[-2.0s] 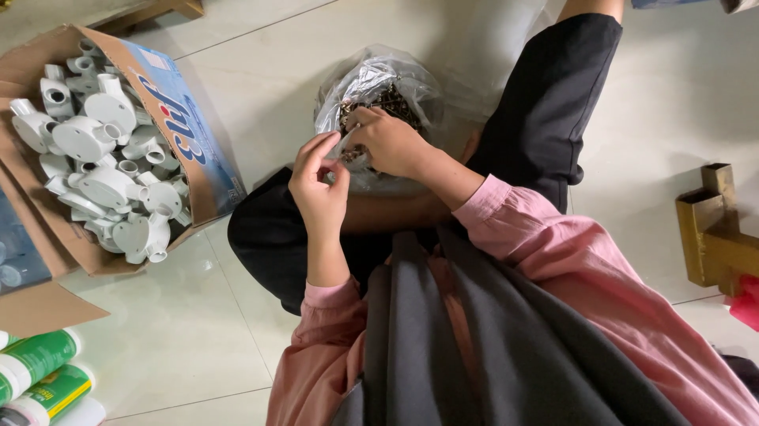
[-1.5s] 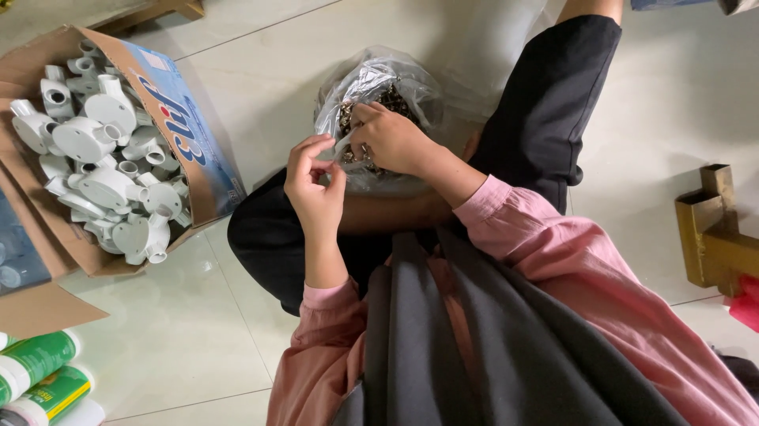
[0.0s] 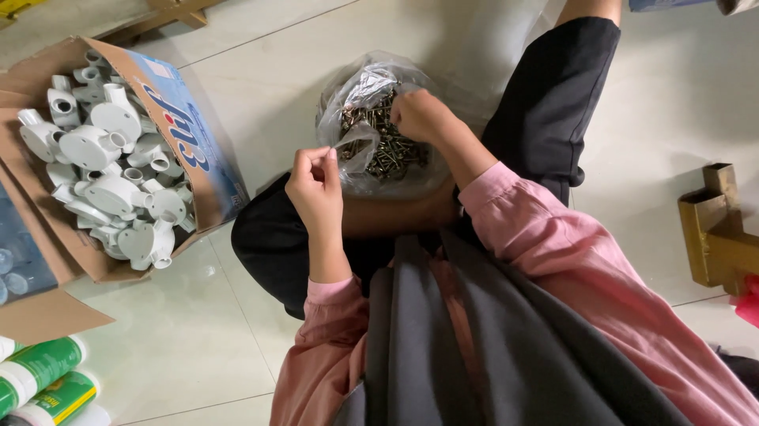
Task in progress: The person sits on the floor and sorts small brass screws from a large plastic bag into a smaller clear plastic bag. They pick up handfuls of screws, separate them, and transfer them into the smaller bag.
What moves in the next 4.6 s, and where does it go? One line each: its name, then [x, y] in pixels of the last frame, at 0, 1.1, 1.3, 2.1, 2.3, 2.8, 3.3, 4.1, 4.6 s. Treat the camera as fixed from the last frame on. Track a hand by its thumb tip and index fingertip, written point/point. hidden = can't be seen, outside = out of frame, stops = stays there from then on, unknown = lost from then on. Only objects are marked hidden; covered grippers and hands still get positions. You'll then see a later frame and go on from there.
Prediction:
handful of brass screws: hidden hidden [394, 126] [396, 125] [388, 128] [386, 132] [382, 137] [383, 138] [381, 128]
left hand: [327, 151]/[327, 154] [327, 165]/[339, 140] [327, 164]/[337, 139] [342, 162]/[352, 140] stops
right hand: [403, 121]/[395, 125] [387, 140]/[398, 141] [395, 126]/[401, 131] [374, 145]/[374, 136] [368, 146]/[370, 137] [379, 144]/[371, 145] [383, 149]/[366, 144] [385, 139]/[367, 139] [384, 135]/[363, 127]

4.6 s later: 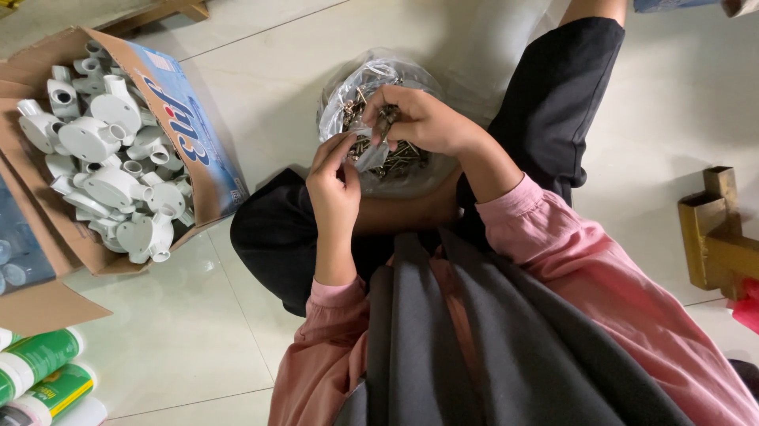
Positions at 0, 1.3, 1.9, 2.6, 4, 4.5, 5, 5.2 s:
handful of brass screws: hidden hidden hidden hidden [402, 99] [399, 110] [381, 135] [379, 134]
right hand: [387, 131]/[365, 122] [354, 127]/[344, 114] [356, 143]/[338, 127] [382, 143]/[386, 121] [395, 107]/[399, 104] [384, 119]/[390, 121] [357, 151]/[359, 145] [366, 140]/[358, 143]

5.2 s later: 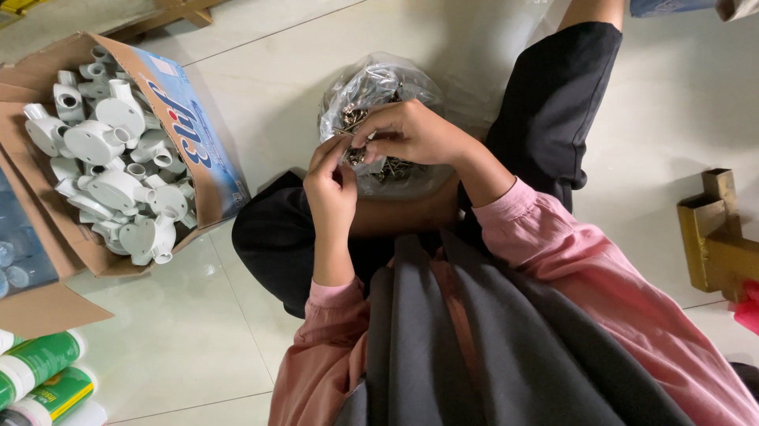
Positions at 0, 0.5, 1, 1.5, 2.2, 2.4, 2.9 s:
handful of brass screws: [378, 138] [387, 137] [370, 152] hidden hidden hidden hidden
right hand: [366, 145]/[358, 148] [375, 149]/[373, 147] [363, 164]/[355, 160] [394, 140]/[377, 113] [379, 140]/[371, 124] [393, 133]/[378, 128] [399, 118]/[400, 117]

